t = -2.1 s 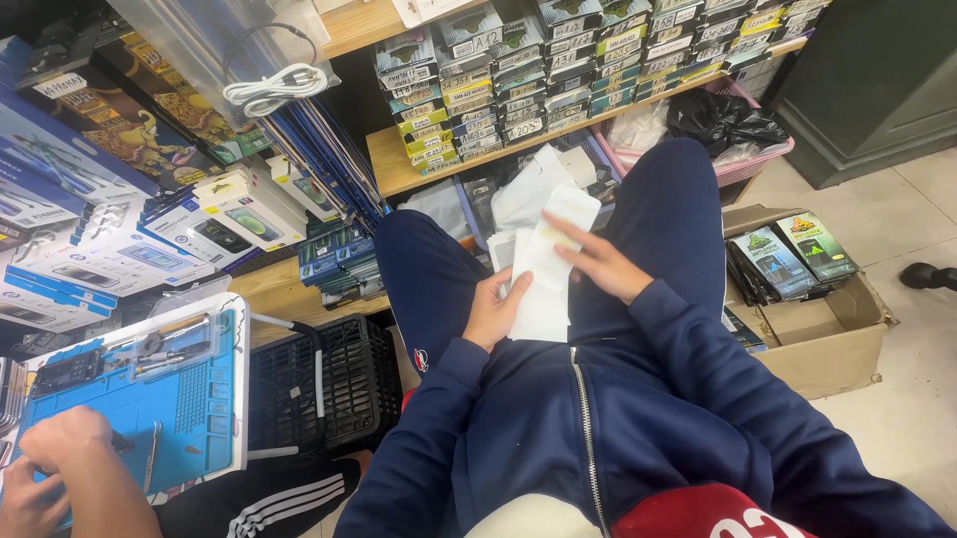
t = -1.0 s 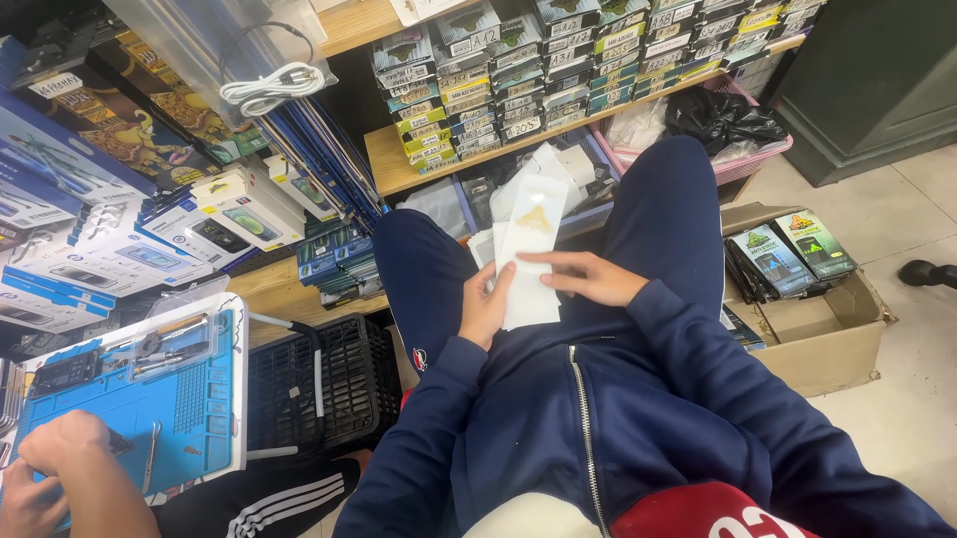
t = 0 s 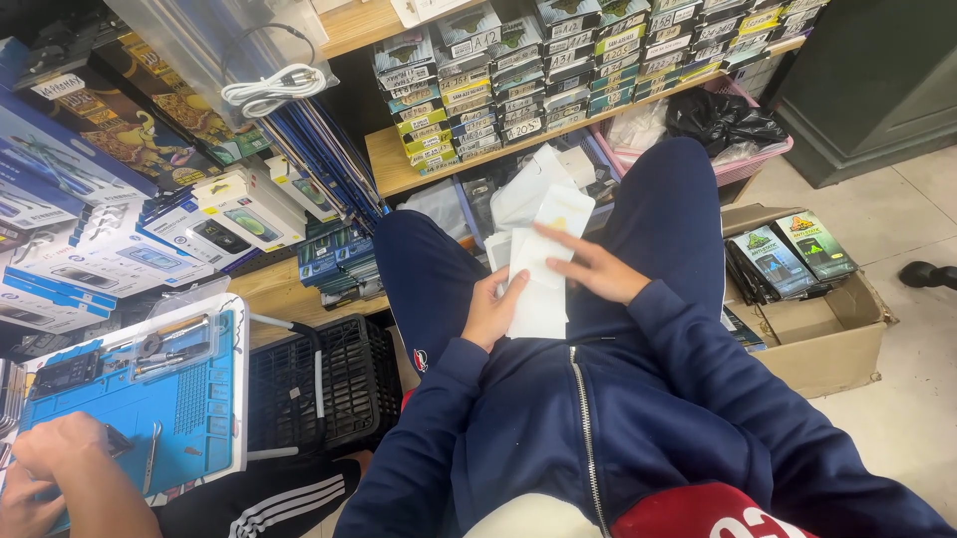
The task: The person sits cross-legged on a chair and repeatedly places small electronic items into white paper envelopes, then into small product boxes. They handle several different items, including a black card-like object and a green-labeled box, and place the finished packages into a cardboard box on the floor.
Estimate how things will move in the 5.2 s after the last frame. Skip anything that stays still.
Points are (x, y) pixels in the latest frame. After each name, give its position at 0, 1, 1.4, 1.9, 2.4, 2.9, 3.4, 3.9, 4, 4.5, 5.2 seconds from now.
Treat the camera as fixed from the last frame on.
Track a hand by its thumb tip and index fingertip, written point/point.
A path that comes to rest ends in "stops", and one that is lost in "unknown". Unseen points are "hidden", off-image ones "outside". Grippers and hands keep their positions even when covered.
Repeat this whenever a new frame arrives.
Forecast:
white screen protector with yellow logo: (553, 236) (562, 234) (563, 234) (586, 200) (572, 211) (566, 220) (553, 240) (540, 263) hidden hidden hidden
white paper envelope: (538, 294) (543, 298) (536, 308) (540, 306) (539, 306) (539, 306) (540, 301) (537, 294) (536, 291) (556, 269) (789, 300)
stack of white envelopes: (501, 251) (506, 252) (503, 252) (509, 251) (503, 254) (506, 253) (507, 255) (501, 255) (500, 255) (516, 261) (526, 282)
right hand: (547, 258)/(534, 227) (562, 234)/(557, 220) (565, 232)/(562, 224) (591, 206)/(584, 196) (577, 212)/(568, 206) (570, 218)/(562, 220) (556, 240)/(558, 210) (550, 258)/(548, 217) (549, 259)/(543, 226) (579, 227)/(576, 208) (825, 309)/(833, 310)

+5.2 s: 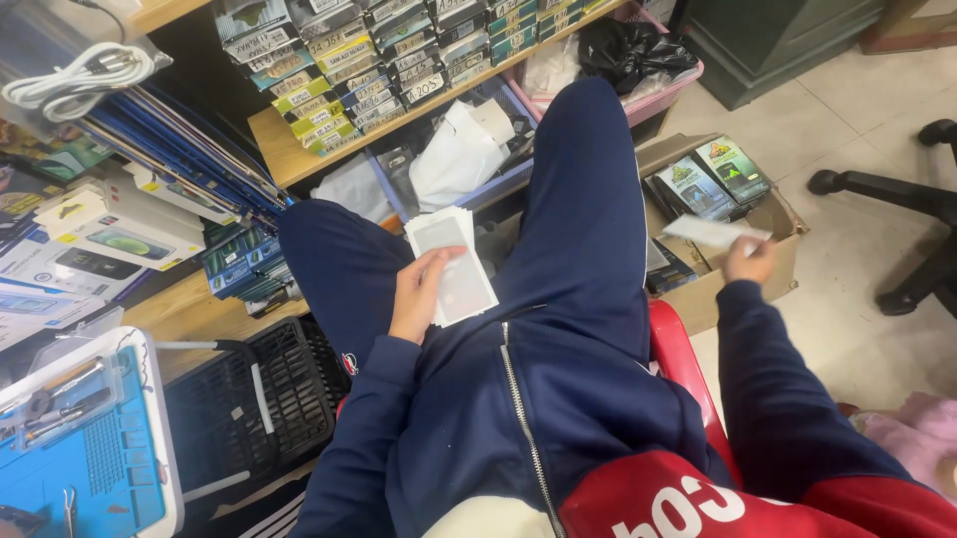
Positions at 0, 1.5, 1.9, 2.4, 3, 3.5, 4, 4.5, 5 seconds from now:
black and red screen protector card: hidden hidden hidden hidden hidden (493, 200) (505, 172) (484, 205) (465, 218)
white paper envelope: (453, 267) (461, 266) (475, 251) (475, 252) (473, 261) (475, 252) (465, 249) (461, 272) (456, 282)
stack of white envelopes: (447, 271) (455, 271) (427, 261) (432, 242) (430, 242) (433, 242) (424, 241) (424, 240) (413, 242)
left hand: (445, 251)/(467, 247) (464, 266)/(456, 235) (451, 255)/(433, 223) (464, 258)/(464, 248) (471, 264)/(471, 260) (467, 262)/(471, 261) (456, 253)/(463, 255) (450, 250)/(460, 255) (443, 248)/(458, 255)
right hand: (748, 237)/(755, 237) (500, 175)/(500, 159) (485, 203)/(481, 186) (497, 186)/(490, 199) (489, 198)/(481, 211) (507, 178)/(497, 184) (530, 153)/(521, 161) (502, 173)/(500, 182) (478, 200)/(464, 164)

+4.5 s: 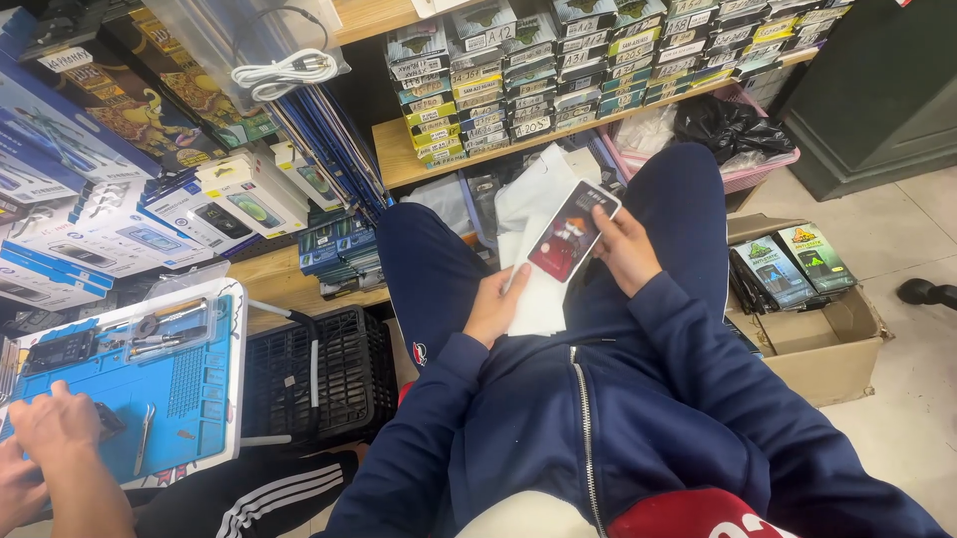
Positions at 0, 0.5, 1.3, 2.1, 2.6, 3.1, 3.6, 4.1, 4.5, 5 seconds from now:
black and red screen protector card: (571, 232) (554, 239) (561, 239) (553, 237) (543, 233) (536, 227) (552, 236) (539, 225) (541, 228) (552, 236)
stack of white envelopes: (510, 251) (502, 251) (508, 250) (498, 248) (490, 248) (484, 248) (497, 249) (486, 247) (488, 247) (497, 249)
left hand: (533, 264)/(537, 272) (529, 260)/(538, 271) (534, 263)/(542, 279) (525, 260)/(534, 268) (518, 257)/(525, 260) (514, 254)/(518, 254) (526, 258)/(533, 262) (515, 254)/(525, 259) (518, 253)/(527, 260) (525, 260)/(534, 265)
right hand: (594, 206)/(589, 214) (570, 224)/(564, 191) (573, 219)/(568, 188) (554, 237)/(537, 219) (541, 264)/(522, 247) (557, 242)/(535, 251) (569, 221)/(563, 193) (544, 270)/(522, 269) (570, 225)/(550, 223) (547, 249)/(532, 224)

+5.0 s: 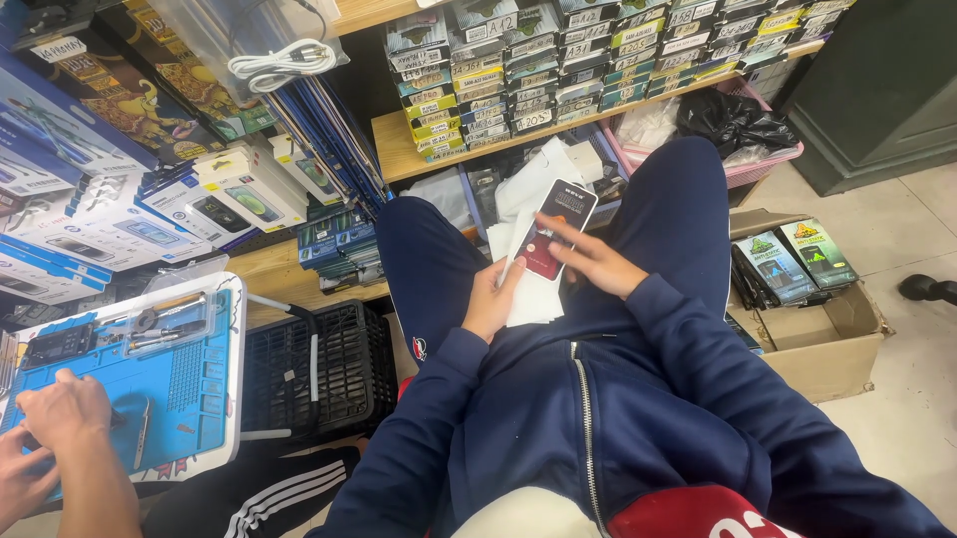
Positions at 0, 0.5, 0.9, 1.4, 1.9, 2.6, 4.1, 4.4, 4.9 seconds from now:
black and red screen protector card: (555, 230) (559, 231) (551, 229) (538, 219) (552, 228) (532, 215) (560, 228) (561, 227) (551, 246)
stack of white envelopes: (499, 244) (502, 245) (495, 242) (483, 241) (498, 243) (480, 241) (505, 243) stops
left hand: (528, 255)/(536, 259) (529, 256)/(538, 261) (525, 254)/(534, 258) (518, 247)/(523, 247) (528, 253)/(533, 255) (514, 246)/(518, 246) (533, 256)/(540, 260) (538, 257)/(543, 265) (527, 253)/(536, 257)
right hand: (550, 244)/(535, 218) (556, 230)/(538, 214) (556, 234)/(543, 205) (546, 265)/(526, 263) (572, 221)/(570, 189) (546, 269)/(525, 264) (588, 206)/(602, 175) (563, 226)/(559, 214) (550, 241)/(545, 229)

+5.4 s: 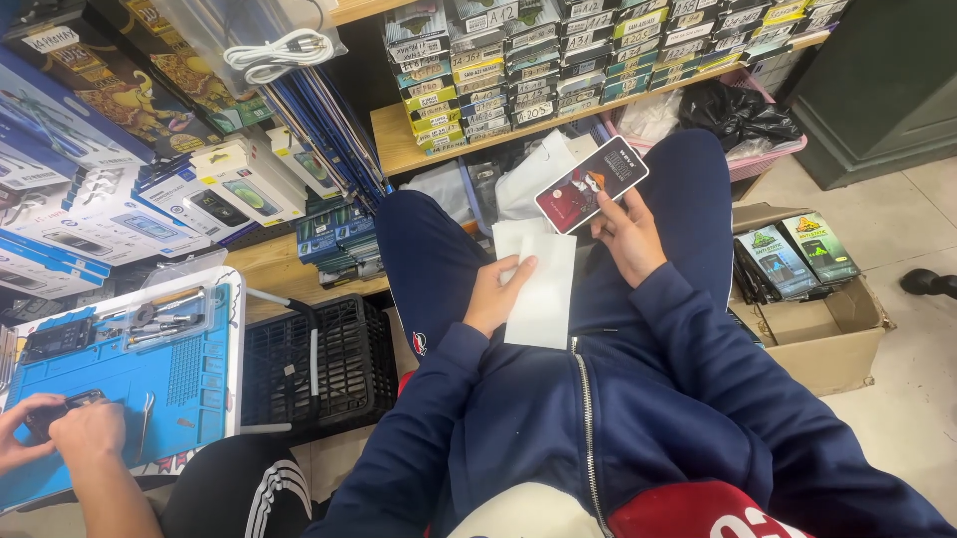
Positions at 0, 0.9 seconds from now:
black and red screen protector card: (591, 185) (560, 226)
right hand: (598, 192)/(598, 177) (569, 230)/(579, 183)

